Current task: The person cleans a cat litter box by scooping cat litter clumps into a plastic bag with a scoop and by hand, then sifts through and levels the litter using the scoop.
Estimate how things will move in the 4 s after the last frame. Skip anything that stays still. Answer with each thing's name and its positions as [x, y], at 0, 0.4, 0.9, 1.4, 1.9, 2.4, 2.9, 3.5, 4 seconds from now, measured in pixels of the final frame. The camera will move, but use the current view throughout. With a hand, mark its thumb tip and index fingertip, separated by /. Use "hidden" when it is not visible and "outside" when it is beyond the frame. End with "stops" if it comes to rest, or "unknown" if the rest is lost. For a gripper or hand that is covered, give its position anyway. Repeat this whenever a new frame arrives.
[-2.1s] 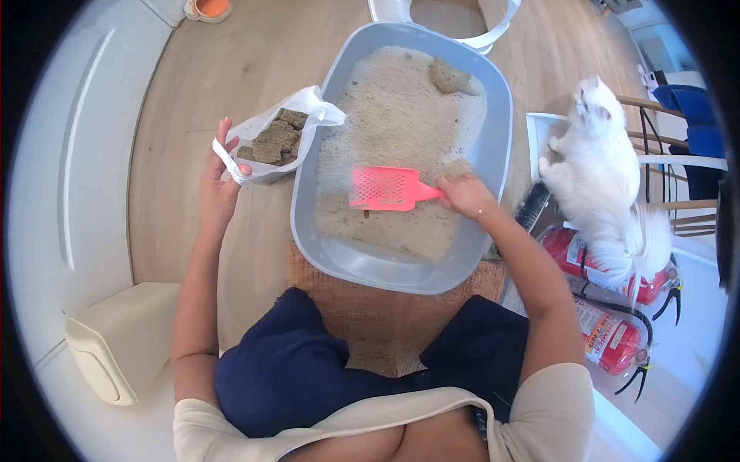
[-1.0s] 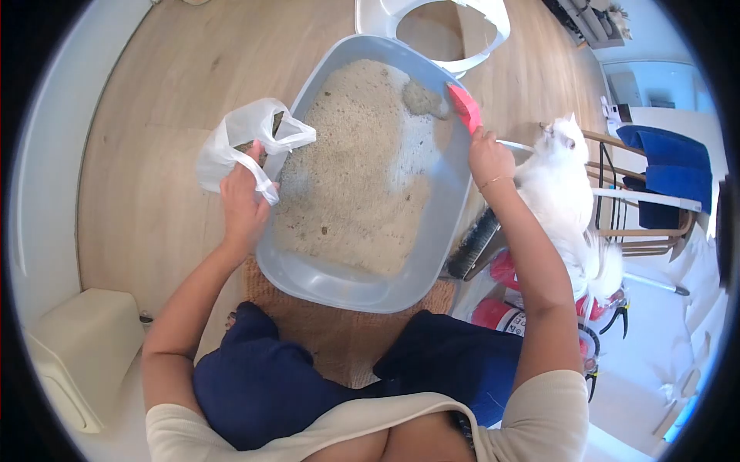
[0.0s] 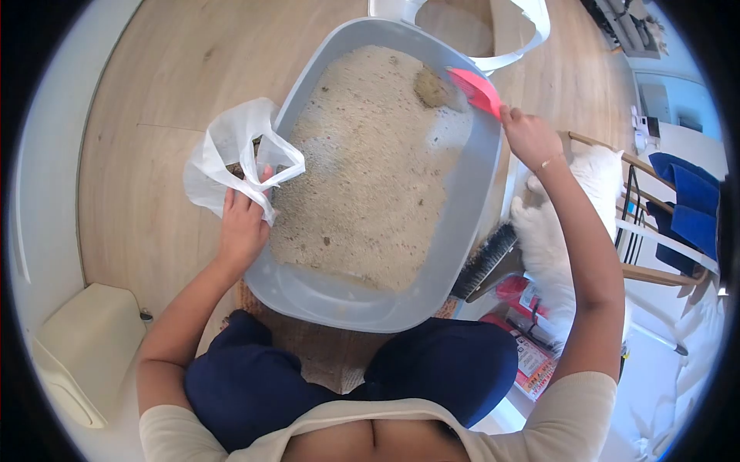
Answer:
pink litter scoop: [479, 91] [471, 79] [479, 110] [464, 92] [464, 96] [473, 94] [474, 114] [440, 197] [481, 162]
white plastic bag: [239, 158] [233, 161] [236, 153] [238, 148] [232, 152] [236, 147] [233, 149] [230, 159] [217, 182]
large round litter clump: [434, 88] [434, 88] [434, 88] [434, 88] [434, 88] [440, 104] [437, 108] [399, 204] [403, 202]
left hand: [266, 210]/[268, 173] [258, 209]/[257, 179] [237, 200]/[249, 160] [237, 202]/[254, 152] [242, 196]/[249, 170] [237, 200]/[246, 170] [241, 196]/[246, 164] [249, 199]/[243, 179] [203, 182]/[162, 137]
right hand: [513, 125]/[510, 113] [495, 93]/[499, 90] [487, 130]/[490, 128] [475, 104]/[479, 107] [480, 101]/[484, 102] [491, 88]/[497, 90] [489, 113]/[496, 110] [458, 217]/[469, 214] [484, 184]/[499, 184]

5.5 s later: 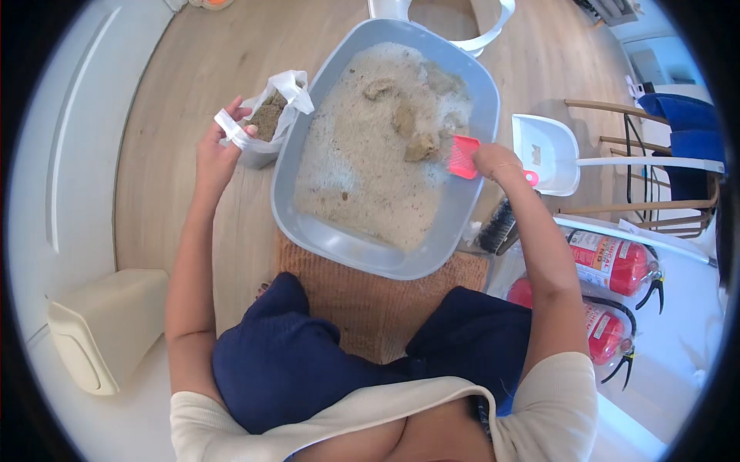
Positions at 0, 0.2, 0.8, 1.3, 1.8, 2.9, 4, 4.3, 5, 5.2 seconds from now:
pink litter scoop: [466, 157] [442, 168] [386, 180] [375, 182] [372, 177] [359, 181] [370, 187] stops
white plastic bag: [268, 119] [268, 118] [268, 119] [267, 120] [263, 120] [264, 122] [260, 120] [247, 107] [265, 104] [262, 103]
large round litter clump: [421, 147] [408, 150] [381, 144] [381, 162] [375, 156] [362, 165] [366, 169] stops
left hand: [254, 128]/[239, 101] [253, 125]/[236, 96] [254, 127]/[233, 95] [254, 125]/[233, 95] [249, 123]/[229, 94] [251, 128]/[230, 95] [249, 139]/[219, 100] [223, 124]/[190, 88] [263, 138]/[238, 94] [257, 145]/[233, 99]
right hand: [475, 156]/[483, 161] [455, 166]/[466, 173] [402, 188]/[399, 200] [398, 189]/[389, 204] [398, 174]/[392, 190] [390, 176]/[386, 191] [286, 82]/[293, 86] [287, 34]/[288, 42] [387, 91]/[383, 76] [382, 89]/[362, 81]

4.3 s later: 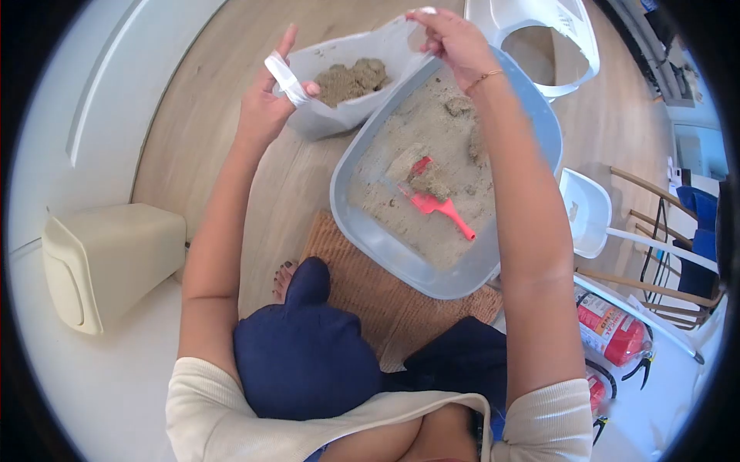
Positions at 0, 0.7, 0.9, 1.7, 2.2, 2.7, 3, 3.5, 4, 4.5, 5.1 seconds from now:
white plastic bag: [349, 81] [367, 85] [363, 83] [363, 84] [357, 84] [363, 88] [366, 85] [364, 87] [362, 84] [361, 83] [367, 86]
small litter clump: [459, 107] [459, 107] [454, 105] [456, 120] [342, 86] [347, 91] [347, 91] [344, 92] hidden hidden hidden
oblong litter clump: [478, 144] [478, 144] [478, 144] [478, 144] [478, 144] [479, 138] [480, 134] [493, 149] [406, 91] [365, 79] [377, 80]
left hand: [320, 88]/[292, 36] [358, 119]/[342, 63] [346, 123]/[334, 65] [347, 122]/[333, 67] [342, 109]/[319, 56] [340, 113]/[320, 61] [346, 112]/[326, 63] [345, 111]/[327, 60] [348, 112]/[327, 57] [347, 112]/[326, 58] [349, 109]/[332, 62]
right hand: [415, 24]/[409, 31] [474, 113]/[472, 97] [465, 108]/[448, 93] [443, 125]/[445, 111] [352, 84]/[347, 63] [481, 121]/[505, 118] [463, 142]/[496, 132] [488, 142]/[501, 135] [405, 84]/[404, 73] [404, 69]/[405, 69] [454, 228]/[463, 217]

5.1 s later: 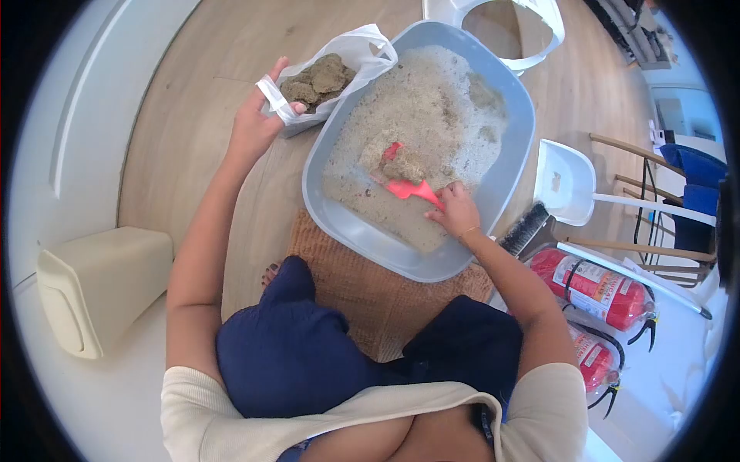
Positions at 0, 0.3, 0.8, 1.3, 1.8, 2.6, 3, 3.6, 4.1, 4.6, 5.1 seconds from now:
pink litter scoop: [407, 186] [408, 179] [429, 172] [371, 109] [316, 84] [301, 81] [308, 72] [340, 95] [343, 76] [334, 68] [333, 74]
white plastic bag: [324, 81] [323, 80] [325, 81] [316, 74] [300, 92] [299, 98] [303, 89] [303, 92] [303, 92] [309, 91] [310, 95]
large round litter clump: [405, 167] [403, 163] [430, 153] [366, 88] [298, 83] hidden hidden hidden hidden hidden hidden
left hand: [305, 104]/[286, 63] [303, 107]/[284, 65] [305, 105]/[287, 65] [289, 110]/[262, 64] [283, 103]/[254, 65] [269, 97]/[260, 76] [294, 103]/[284, 80] [290, 50]/[291, 34] [323, 20]/[326, 26] [339, 63]/[344, 65] [334, 71]/[341, 62]
right hand: [433, 210]/[441, 198] [436, 206]/[443, 196] [461, 194]/[464, 182] [425, 121]/[432, 110] [326, 60]/[343, 53] [291, 71]/[291, 53] [358, 73]/[360, 72] [375, 99]/[390, 102] [373, 84]/[387, 93] [366, 77]/[371, 84] [367, 84]/[372, 89]

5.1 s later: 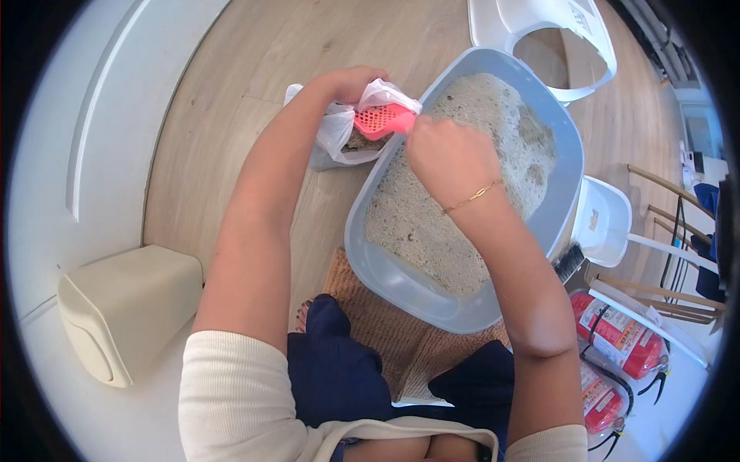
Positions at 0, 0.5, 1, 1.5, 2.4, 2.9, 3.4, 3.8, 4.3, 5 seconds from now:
pink litter scoop: [385, 121] [386, 123] [384, 128] [388, 140] [391, 149] [409, 144] [404, 152] [401, 149] [396, 130] [393, 134]
left hand: [380, 103]/[387, 91] [376, 105]/[390, 92] [382, 106]/[393, 91] [383, 121]/[391, 96] [346, 137]/[328, 115] [331, 157]/[337, 153] [305, 175]/[326, 178] [324, 137]/[314, 138] [287, 88]/[307, 77] [391, 101]/[397, 93]
right hand: [427, 142]/[430, 146] [427, 145]/[430, 147] [431, 146]/[433, 149] [428, 162]/[430, 164] [428, 165]/[432, 166] [458, 157]/[465, 157] [457, 172]/[457, 173] [446, 164]/[449, 153] [446, 140]/[447, 143] [440, 150]/[441, 152]

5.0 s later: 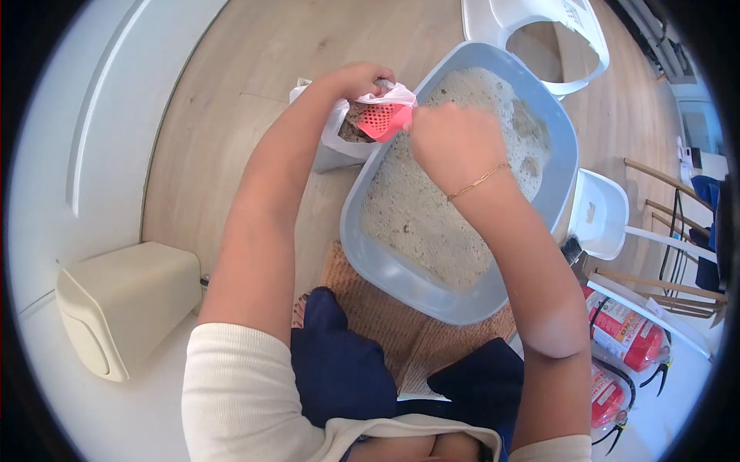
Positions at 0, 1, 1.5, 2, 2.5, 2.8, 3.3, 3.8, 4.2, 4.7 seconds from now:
pink litter scoop: [385, 121] [385, 126] [385, 126] [388, 124] [393, 131] [407, 138] [439, 158] [490, 199] [502, 214] [502, 214]
left hand: [384, 94]/[390, 87] [382, 62]/[387, 60] [380, 88]/[369, 101] [362, 112]/[359, 93] [367, 82]/[367, 75] [372, 113]/[375, 99] [382, 68]/[384, 65] [382, 64]/[385, 60] [375, 89]/[378, 76] [303, 114]/[309, 112]
right hand: [430, 135]/[432, 137] [418, 130]/[431, 133] [404, 136]/[425, 143] [408, 136]/[426, 143] [429, 139]/[438, 141] [448, 131]/[459, 135] [507, 174]/[498, 165] [536, 222]/[531, 213] [383, 93]/[389, 68] [398, 75]/[389, 85]

